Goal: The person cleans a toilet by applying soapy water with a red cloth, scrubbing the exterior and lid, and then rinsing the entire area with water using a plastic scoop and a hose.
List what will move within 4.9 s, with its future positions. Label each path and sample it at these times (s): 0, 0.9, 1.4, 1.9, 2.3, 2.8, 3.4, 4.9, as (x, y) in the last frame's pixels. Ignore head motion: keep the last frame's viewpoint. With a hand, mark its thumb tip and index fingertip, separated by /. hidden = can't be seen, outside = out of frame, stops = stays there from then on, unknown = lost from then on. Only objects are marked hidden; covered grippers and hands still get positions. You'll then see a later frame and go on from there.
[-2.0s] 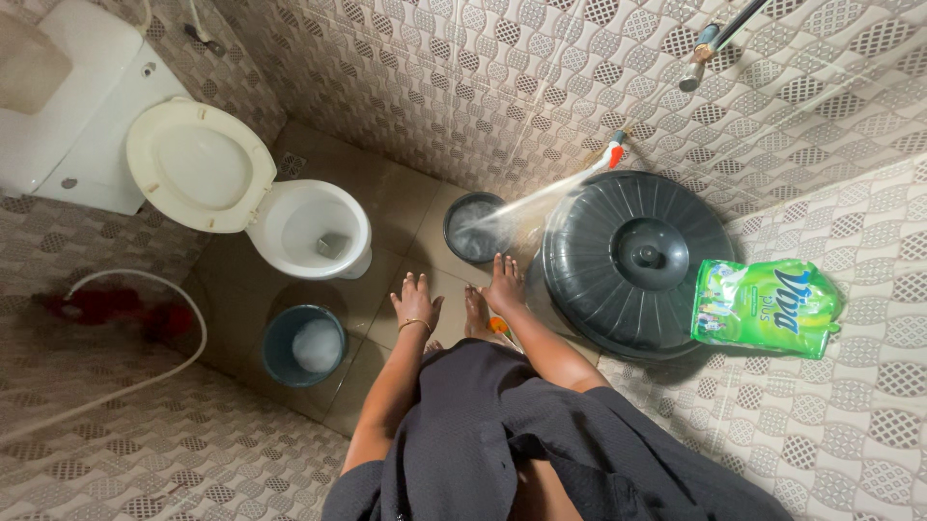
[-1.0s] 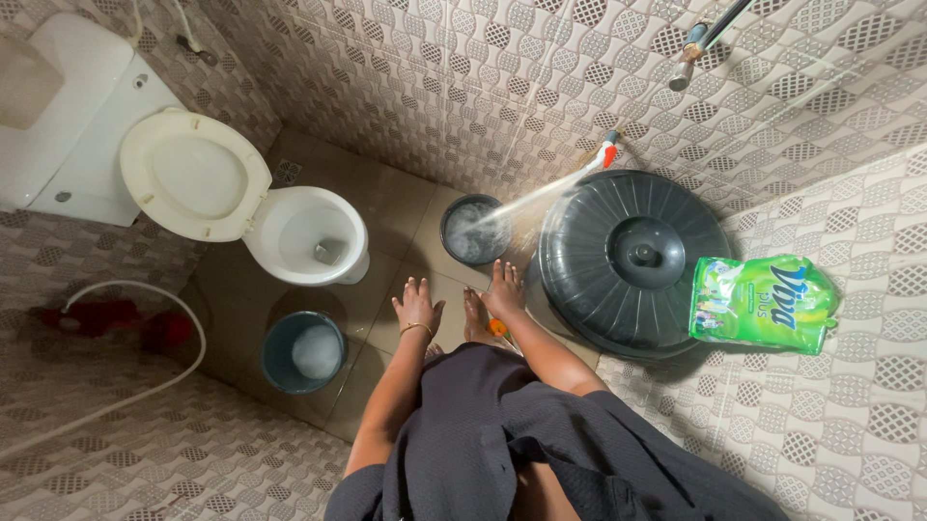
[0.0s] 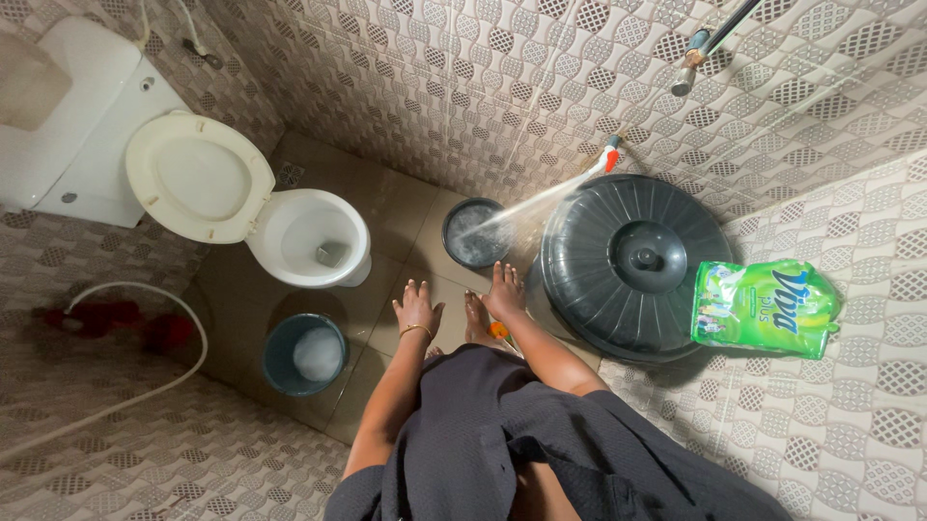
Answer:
white tap with red handle: (611, 159) (611, 159) (611, 159) (611, 159) (611, 159) (611, 159) (611, 159) (631, 147)
left hand: (443, 305)/(422, 281) (444, 303)/(424, 282) (444, 303)/(423, 283) (443, 304)/(423, 284) (443, 305)/(424, 286) (445, 305)/(426, 286) (451, 276)/(438, 269) (466, 250)/(458, 250)
right hand: (479, 295)/(498, 257) (478, 293)/(498, 256) (478, 293)/(498, 255) (479, 294)/(498, 256) (477, 294)/(497, 256) (477, 293)/(497, 257) (518, 238)/(521, 241) (609, 141)/(635, 124)

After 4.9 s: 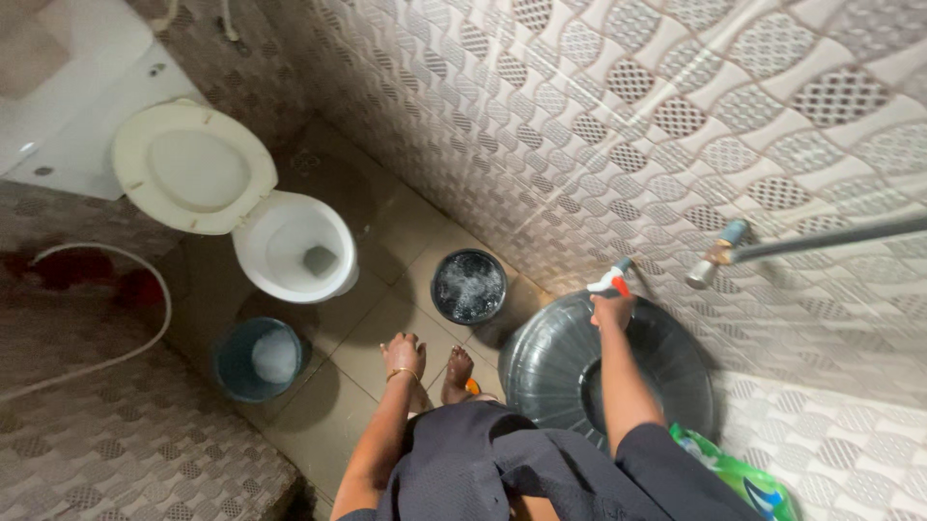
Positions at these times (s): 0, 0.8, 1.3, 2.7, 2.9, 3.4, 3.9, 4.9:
black plastic bucket: (469, 287) (466, 288) (471, 291) (423, 307) (389, 300) (324, 304) (303, 308) (278, 270)
left hand: (425, 344)/(417, 340) (410, 329)/(402, 323) (397, 293)/(406, 296) (402, 329)/(398, 347) (363, 328)/(365, 342) (298, 329)/(303, 332) (262, 324)/(264, 332) (226, 343)/(237, 341)
right hand: (595, 285)/(624, 276) (446, 314)/(460, 305) (438, 281)/(431, 288) (381, 291)/(397, 301) (347, 295)/(364, 299) (299, 317)/(302, 312) (282, 321)/(281, 322) (239, 266)/(235, 267)

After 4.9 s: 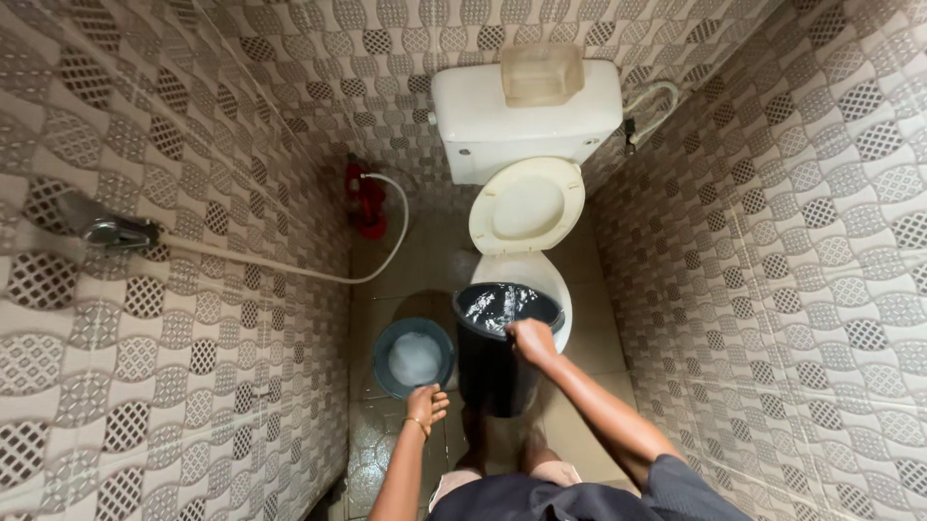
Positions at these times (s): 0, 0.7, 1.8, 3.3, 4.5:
black plastic bucket: (504, 336) (580, 238) (563, 346) (557, 380) (436, 429)
clear plastic scoop container: (542, 74) (542, 74) (542, 74) (544, 388) (369, 97)
left hand: (439, 378)/(443, 380) (493, 356)/(499, 359) (544, 374)/(540, 376) (522, 399)/(512, 409) (415, 462)/(409, 468)
right hand: (515, 339)/(511, 335) (608, 258)/(610, 249) (567, 181)/(564, 153) (530, 387)/(526, 397) (406, 90)/(395, 94)

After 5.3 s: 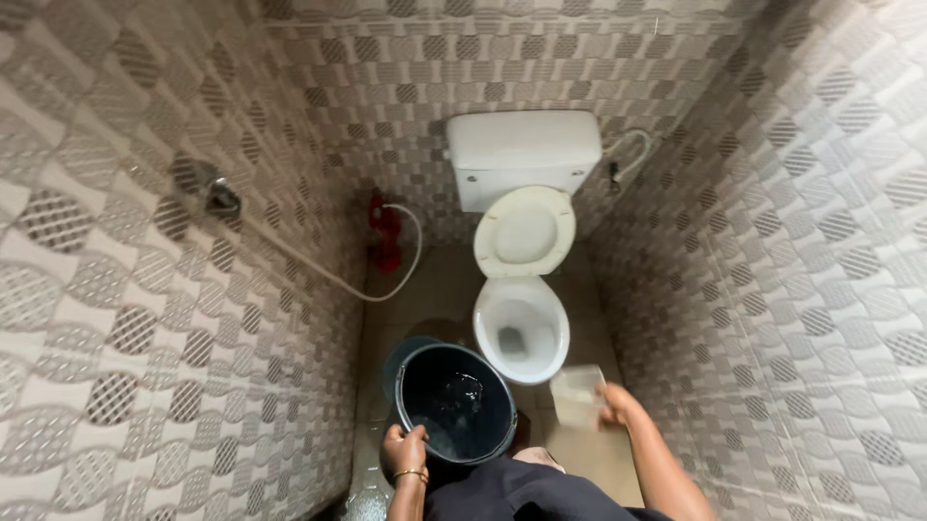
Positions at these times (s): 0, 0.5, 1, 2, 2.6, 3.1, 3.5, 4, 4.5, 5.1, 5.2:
black plastic bucket: (453, 405) (465, 411) (503, 413) (489, 385) (509, 371) (510, 393) (508, 433) (499, 502) outside outside outside
clear plastic scoop container: (578, 397) (556, 323) (484, 409) (717, 147) (674, 378) (752, 423) (605, 454) (480, 495) outside outside outside
left hand: (422, 432)/(417, 439) (428, 427)/(422, 435) (462, 419)/(452, 426) (456, 396)/(451, 402) (474, 381)/(469, 385) (475, 403)/(469, 407) (470, 434)/(458, 439) (453, 501)/(443, 507) outside outside outside
right hand: (589, 382)/(582, 384) (572, 311)/(564, 323) (485, 426)/(487, 395) (728, 159)/(708, 163) (685, 382)/(669, 379) (766, 435)/(743, 426) (606, 473)/(610, 447) (472, 517)/(482, 463) outside outside outside

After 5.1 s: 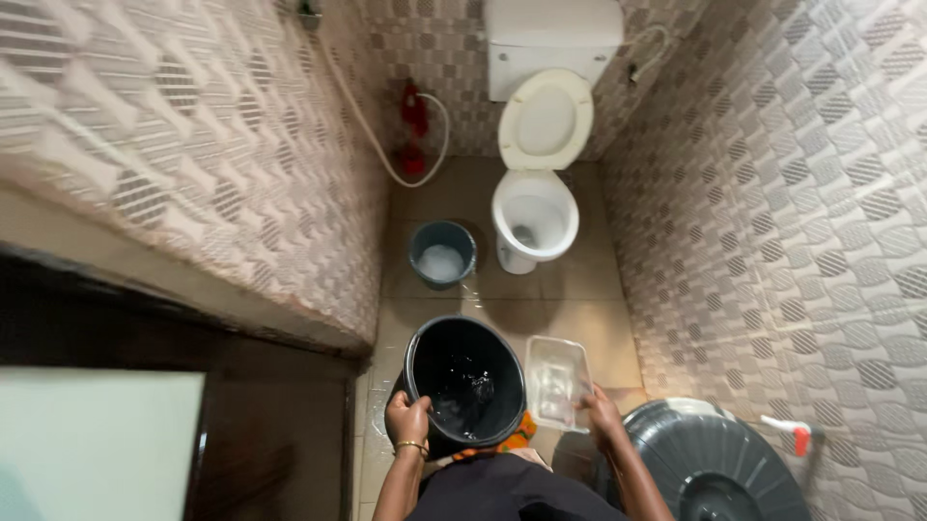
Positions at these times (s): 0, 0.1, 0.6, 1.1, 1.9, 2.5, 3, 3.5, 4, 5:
black plastic bucket: (462, 384) (446, 388) (379, 418) (372, 430) (396, 426) (413, 423) (412, 430) (387, 431) (378, 436) (416, 425)
clear plastic scoop container: (558, 384) (553, 388) (457, 348) (395, 123) (479, 311) (406, 393) (413, 443) (478, 419) (406, 302) (459, 427)
left hand: (426, 400)/(418, 407) (411, 409)/(403, 415) (347, 447)/(339, 456) (339, 457)/(328, 466) (361, 449)/(347, 457) (380, 437)/(365, 445) (380, 440)/(366, 449) (354, 452)/(345, 460) (343, 462)/(332, 472) (387, 433)/(374, 438)
right hand: (580, 393)/(575, 372) (573, 398)/(569, 382) (476, 364)/(478, 352) (411, 144)/(415, 128) (490, 294)/(488, 300) (428, 418)/(426, 368) (422, 445)/(411, 417) (488, 430)/(489, 401) (429, 309)/(423, 302) (481, 434)/(479, 406)

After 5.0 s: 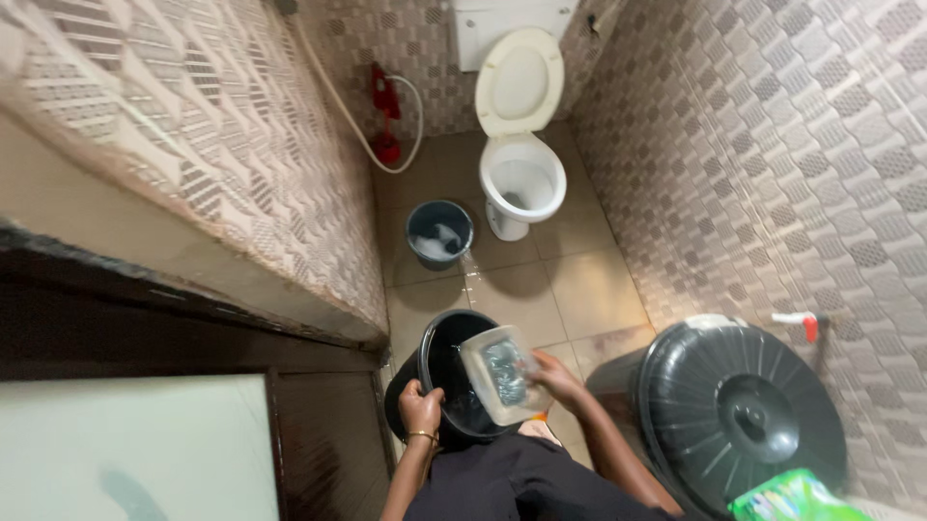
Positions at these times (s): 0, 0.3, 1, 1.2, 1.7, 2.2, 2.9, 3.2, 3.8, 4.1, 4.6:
black plastic bucket: (463, 379) (483, 375) (479, 362) (476, 353) (486, 321) (514, 281) (523, 262) (520, 261) (546, 247) (547, 237) (495, 223)
clear plastic scoop container: (504, 373) (472, 365) (479, 369) (510, 352) (622, 315) (869, 133) (639, 257) (642, 97) (531, 237) (523, 259) (522, 228)
left hand: (438, 392)/(428, 399) (449, 384)/(440, 391) (447, 369)/(438, 374) (442, 363)/(432, 368) (452, 327)/(446, 331) (481, 297)/(478, 298) (489, 274)/(487, 278) (488, 274)/(485, 278) (514, 252)/(507, 255) (512, 240)/(505, 242) (467, 234)/(458, 237)
right hand: (526, 375)/(518, 351) (484, 376)/(481, 342) (501, 374)/(488, 346) (535, 361)/(525, 332) (634, 332)/(626, 333) (854, 162)/(852, 154) (649, 244)/(642, 250) (652, 82)/(655, 88) (538, 262)/(542, 223) (515, 260)/(517, 248) (542, 223)/(533, 209)

